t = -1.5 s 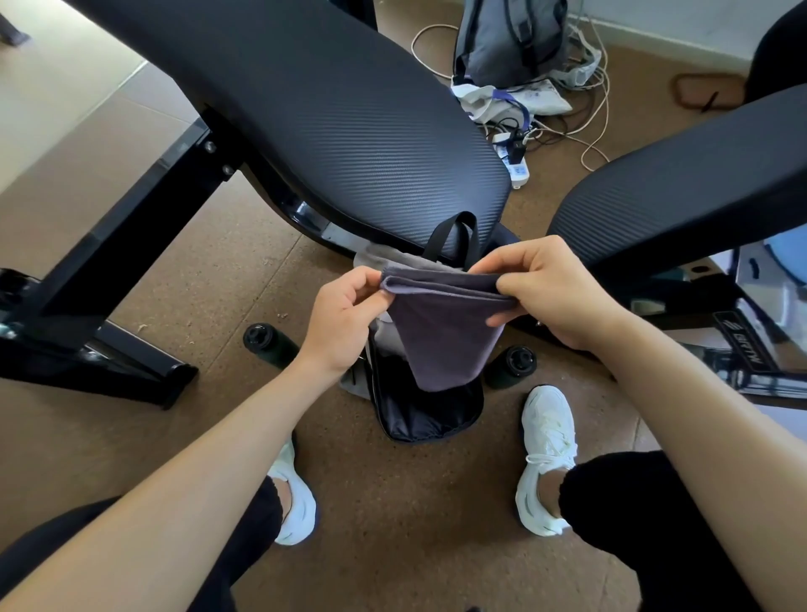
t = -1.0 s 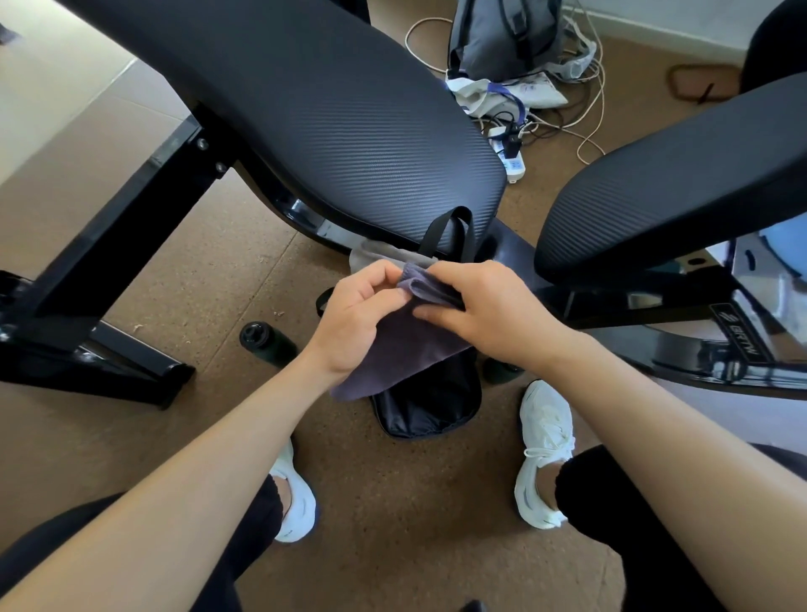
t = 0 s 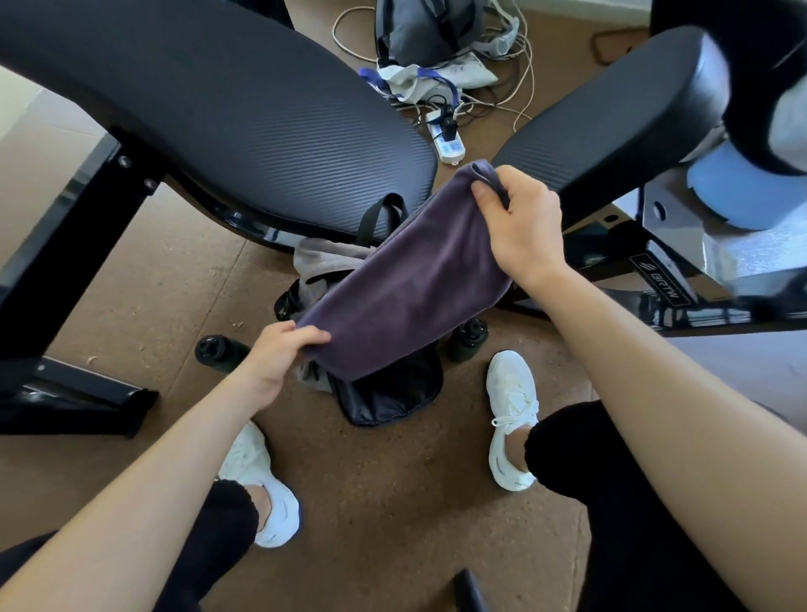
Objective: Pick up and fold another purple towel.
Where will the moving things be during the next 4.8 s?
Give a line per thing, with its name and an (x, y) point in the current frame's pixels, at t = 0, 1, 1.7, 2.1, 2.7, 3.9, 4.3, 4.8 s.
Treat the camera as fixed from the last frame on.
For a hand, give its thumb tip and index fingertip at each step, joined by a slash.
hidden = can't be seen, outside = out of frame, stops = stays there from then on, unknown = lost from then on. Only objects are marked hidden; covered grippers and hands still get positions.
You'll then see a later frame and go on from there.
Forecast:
purple towel: (406, 280) (335, 299) (319, 302) (325, 268) (337, 300) (338, 288) (334, 278) (331, 304)
left hand: (333, 332)/(334, 329) (301, 267)/(295, 296) (306, 254)/(353, 279) (259, 249)/(317, 275) (353, 302)/(315, 279) (326, 273)/(327, 262) (366, 297)/(359, 282) (364, 337)/(351, 260)
right hand: (482, 183)/(489, 208) (391, 236)/(398, 258) (336, 279)/(340, 268) (366, 222)/(345, 223) (361, 266)/(369, 266) (362, 245)/(363, 261) (366, 239)/(357, 249) (365, 267)/(360, 276)

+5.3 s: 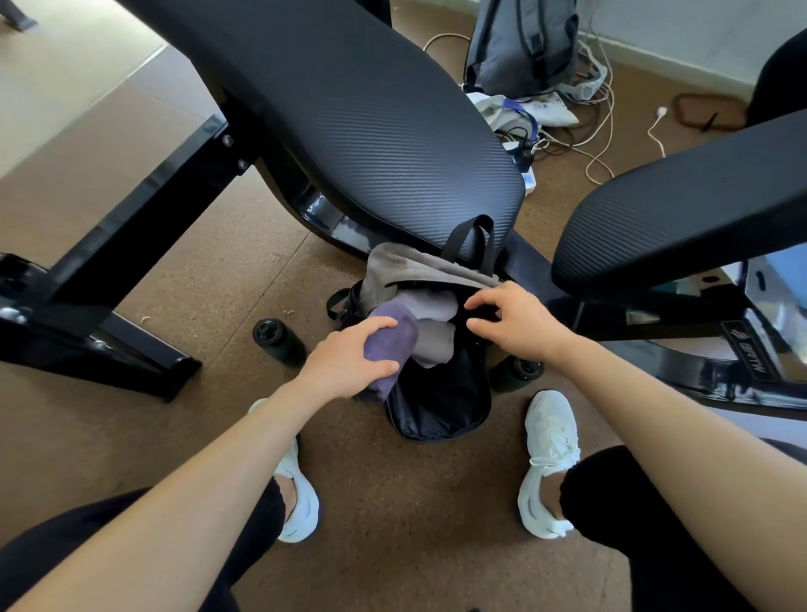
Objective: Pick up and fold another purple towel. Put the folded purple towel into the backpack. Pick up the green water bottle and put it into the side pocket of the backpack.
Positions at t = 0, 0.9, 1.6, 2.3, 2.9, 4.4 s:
purple towel: (393, 343) (438, 309) (428, 307) (432, 311) hidden hidden
gray and black backpack: (422, 341) (443, 317) (447, 307) (434, 325) (448, 308) (437, 315)
left hand: (398, 362)/(397, 318) (472, 346)/(427, 307) (439, 330)/(447, 306) (407, 450)/(412, 430) (412, 300)/(412, 299) (514, 378)/(512, 339)
right hand: (467, 324)/(463, 308) (490, 297)/(474, 274) (499, 269)/(473, 250) (490, 269)/(468, 242) (496, 250)/(470, 224) (515, 382)/(530, 352)

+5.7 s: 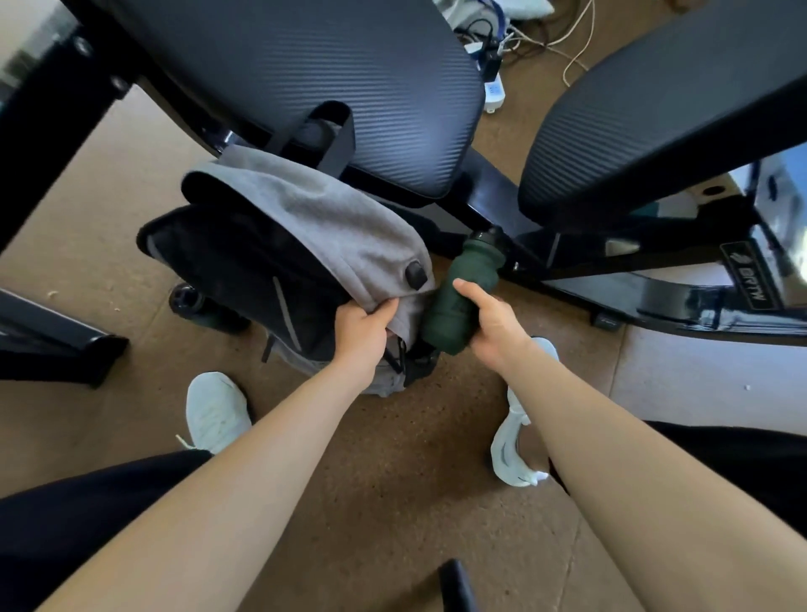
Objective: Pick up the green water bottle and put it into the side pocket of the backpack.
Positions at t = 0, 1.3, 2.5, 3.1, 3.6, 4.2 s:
gray and black backpack: (303, 259) (285, 265) (299, 262) (305, 260) stops
green water bottle: (463, 293) (440, 394) (476, 319) (470, 324) (441, 305) (434, 317)
left hand: (395, 293)/(397, 294) (370, 290)/(370, 290) (372, 293)/(369, 292) (386, 294)/(382, 294) (390, 291)/(389, 296) (400, 289)/(390, 311)
right hand: (449, 284)/(455, 289) (459, 412)/(418, 374) (471, 305)/(467, 322) (436, 316)/(466, 322) (430, 315)/(465, 271) (421, 337)/(442, 309)

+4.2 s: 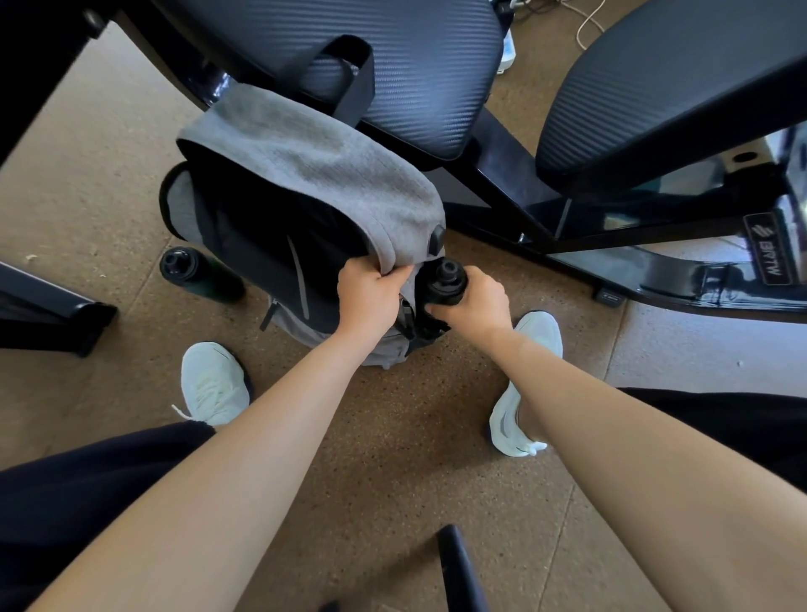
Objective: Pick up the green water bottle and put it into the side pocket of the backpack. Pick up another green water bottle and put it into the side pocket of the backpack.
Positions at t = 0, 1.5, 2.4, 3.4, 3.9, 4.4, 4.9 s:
gray and black backpack: (313, 225) (324, 224) (320, 239) (341, 246) (357, 245) stops
green water bottle: (202, 275) (202, 275) (202, 275) (202, 275) (206, 274) (210, 272) (235, 293)
left hand: (409, 256)/(397, 280) (413, 264)/(401, 277) (227, 211)/(199, 181) (288, 311)/(320, 297) (197, 263)/(206, 236) (215, 284)/(187, 247) (237, 255)/(246, 248)
right hand: (427, 308)/(449, 279) (431, 315)/(444, 274) (371, 228)/(345, 182) (319, 198)/(301, 197) (364, 209)/(353, 211) (351, 230)/(344, 231) (362, 228)/(362, 238)

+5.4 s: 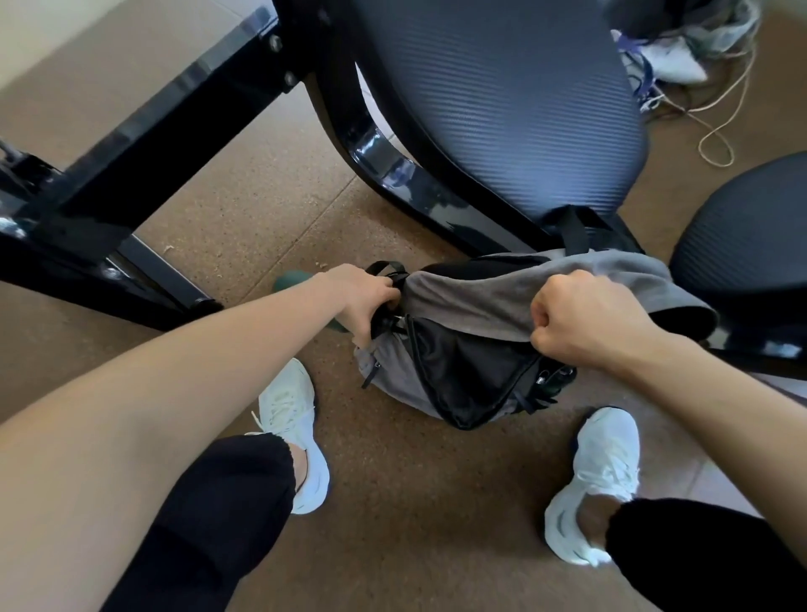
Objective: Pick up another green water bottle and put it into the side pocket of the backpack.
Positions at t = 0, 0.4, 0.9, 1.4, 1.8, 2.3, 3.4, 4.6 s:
gray and black backpack: (511, 331) (525, 347) (523, 344) (507, 348) stops
green water bottle: (322, 300) (327, 319) (312, 350) (318, 344) (331, 283) (343, 315) (381, 340) (386, 342)
left hand: (368, 350)/(395, 303) (358, 369)/(369, 333) (338, 409)/(357, 371) (333, 378)/(350, 335) (307, 237)/(295, 247) (301, 287)/(298, 299) (414, 338)/(386, 285) (404, 342)/(394, 305)
right hand: (544, 327)/(546, 336) (569, 346)/(569, 341) (438, 393)/(419, 349) (442, 373)/(435, 373) (441, 377)/(434, 380) (446, 373)/(439, 377) (432, 374)/(426, 372) (452, 380)/(444, 384)

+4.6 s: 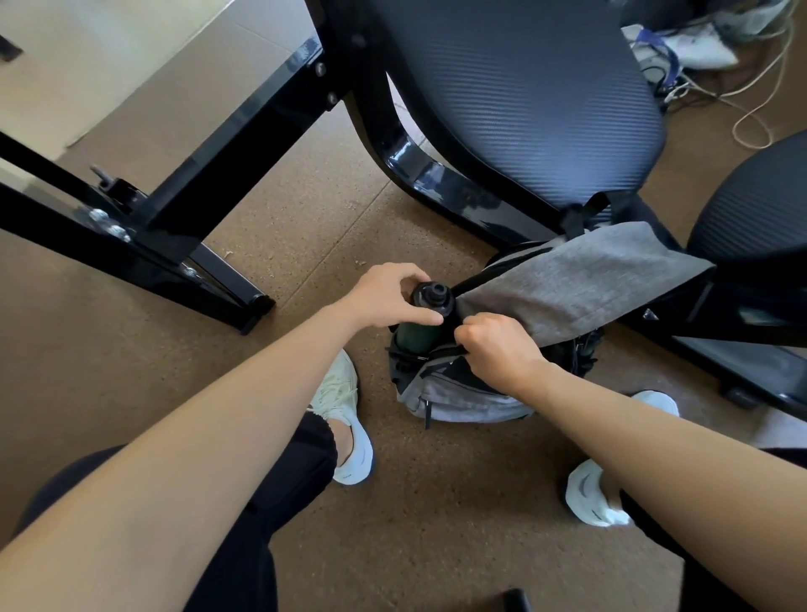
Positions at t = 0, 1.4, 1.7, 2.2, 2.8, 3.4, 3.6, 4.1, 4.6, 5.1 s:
green water bottle: (422, 319) (430, 327) (432, 325) (428, 332) (427, 333) (425, 341) (427, 342) (425, 346) (418, 341) (424, 335)
left hand: (438, 316)/(428, 287) (400, 339)/(401, 338) (398, 333)/(401, 332) (395, 353)/(400, 347) (397, 343)/(408, 329) (397, 339)/(396, 344) (410, 323)/(397, 338) (392, 364)/(390, 365) (399, 356)/(390, 360) (433, 357)/(432, 305)
right hand: (482, 352)/(475, 354) (484, 354)/(434, 302) (483, 348)/(436, 300) (483, 350)/(435, 306) (481, 355)/(434, 310) (476, 354)/(430, 319) (477, 357)/(435, 321) (478, 356)/(431, 324) (472, 350)/(418, 318) (520, 339)/(546, 354)

